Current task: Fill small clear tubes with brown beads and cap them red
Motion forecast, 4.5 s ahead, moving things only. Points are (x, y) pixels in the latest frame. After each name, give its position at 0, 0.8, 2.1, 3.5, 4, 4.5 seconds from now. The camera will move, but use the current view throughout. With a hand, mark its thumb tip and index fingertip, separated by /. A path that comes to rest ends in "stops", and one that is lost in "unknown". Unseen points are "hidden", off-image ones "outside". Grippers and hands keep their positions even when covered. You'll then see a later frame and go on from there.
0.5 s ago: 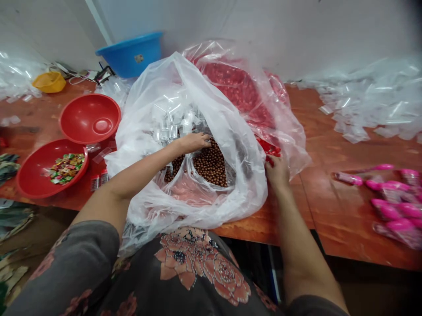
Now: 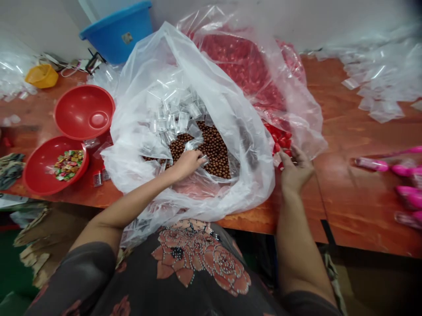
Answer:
small clear tube: (203, 161) (209, 154) (204, 168) (202, 179) (198, 182) (199, 185)
red plastic cap: (285, 154) (268, 191) (220, 160) (207, 171) (202, 173) (202, 173)
left hand: (205, 159)/(203, 160) (216, 158)/(216, 152) (204, 176)/(207, 164) (202, 174)/(207, 172) (194, 163)/(206, 162) (194, 159)/(212, 166)
right hand: (282, 153)/(290, 145) (277, 175)/(268, 172) (228, 155)/(231, 155) (200, 190)/(206, 172) (201, 191)/(210, 169) (194, 194)/(200, 169)

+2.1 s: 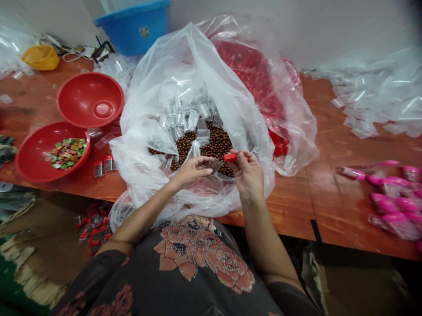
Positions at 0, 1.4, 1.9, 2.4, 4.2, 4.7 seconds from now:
small clear tube: (214, 164) (212, 174) (207, 177) (208, 180) hidden hidden
red plastic cap: (231, 157) (217, 167) (212, 169) (212, 169) hidden hidden
small clear tube: hidden hidden hidden hidden (204, 140) (213, 156)
red plastic cap: hidden hidden hidden hidden (298, 159) (288, 178)
left hand: (215, 171)/(216, 161) (214, 169)/(217, 168) (205, 159)/(215, 159) (206, 155)/(221, 163) (206, 146)/(210, 141) (214, 156)/(214, 157)
right hand: (240, 153)/(240, 154) (209, 184)/(217, 168) (210, 185)/(220, 165) (203, 188)/(211, 164) (286, 158)/(288, 157) (282, 175)/(291, 173)

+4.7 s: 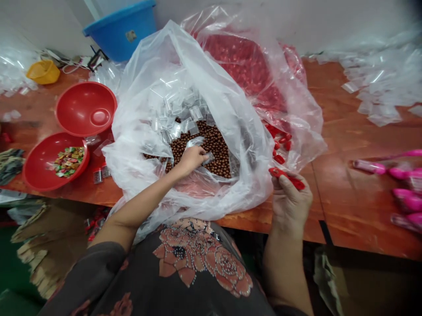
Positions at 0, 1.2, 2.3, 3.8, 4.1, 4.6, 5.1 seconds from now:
small clear tube: (208, 157) (207, 161) (206, 169) (204, 181) (205, 182) (134, 166) hidden
red plastic cap: (286, 178) (232, 161) (211, 162) (207, 170) (208, 172) (132, 157) hidden
left hand: (209, 157)/(209, 158) (207, 164)/(210, 157) (204, 171)/(208, 163) (196, 154)/(218, 164) (203, 160)/(212, 162) (122, 157)/(140, 153) (123, 164)/(110, 157)
right hand: (279, 175)/(290, 172) (235, 164)/(232, 154) (217, 170)/(211, 155) (201, 183)/(205, 160) (197, 188)/(201, 163) (194, 191)/(197, 164) (198, 191)/(196, 171)

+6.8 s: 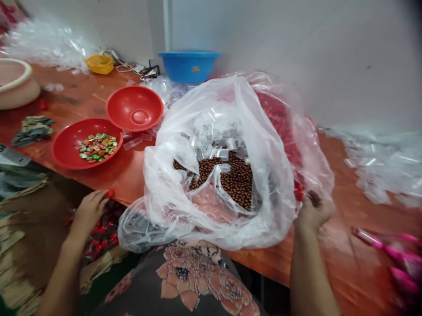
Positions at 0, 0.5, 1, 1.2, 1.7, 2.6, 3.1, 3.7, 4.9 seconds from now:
small clear tube: hidden (211, 151) (229, 168) (232, 186) (238, 177) (243, 184) (237, 198) (243, 204) (242, 201)
red plastic cap: hidden hidden (328, 201) (330, 213) (285, 215) (261, 196) (250, 193) (248, 198) (248, 191)
left hand: (109, 197)/(115, 191) (208, 155)/(212, 154) (229, 171)/(230, 166) (233, 186)/(232, 186) (243, 181)/(242, 178) (246, 188)/(242, 181) (241, 204)/(240, 197) (242, 208)/(242, 198) (242, 204)/(245, 196)

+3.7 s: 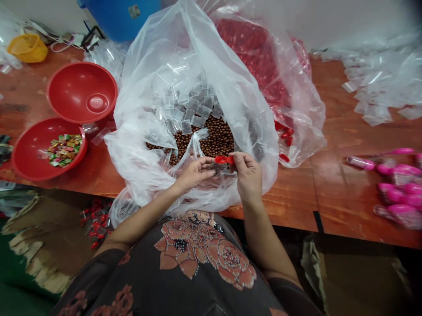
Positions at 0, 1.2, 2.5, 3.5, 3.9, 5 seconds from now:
small clear tube: (219, 168) (216, 165) (208, 174) (202, 166) (205, 167) hidden
red plastic cap: (224, 160) (219, 153) (209, 162) (204, 155) (208, 154) hidden
left hand: (217, 172)/(218, 162) (215, 168)/(219, 159) (205, 150)/(220, 155) (195, 142)/(215, 148) (202, 144)/(217, 148) unknown
right hand: (235, 153)/(228, 155) (228, 164)/(222, 153) (205, 179)/(208, 160) (221, 153)/(217, 149) (215, 161)/(208, 153) (291, 136)/(289, 132)

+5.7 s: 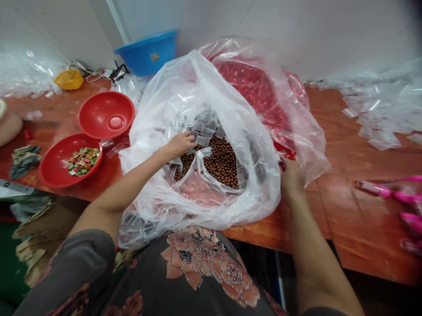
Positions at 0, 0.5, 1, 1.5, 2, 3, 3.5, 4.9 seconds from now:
small clear tube: hidden (192, 144) (216, 170) (223, 162) (226, 161) (217, 170) (219, 175) (214, 183)
red plastic cap: hidden (303, 169) (287, 182) (254, 183) (250, 182) (230, 160) (229, 162) (215, 171)
left hand: (190, 145)/(194, 149) (187, 152)/(190, 148) (217, 170)/(215, 172) (226, 165)/(225, 166) (228, 163)/(226, 160) (217, 176)/(221, 166) (217, 181)/(223, 172) (209, 163)/(218, 173)

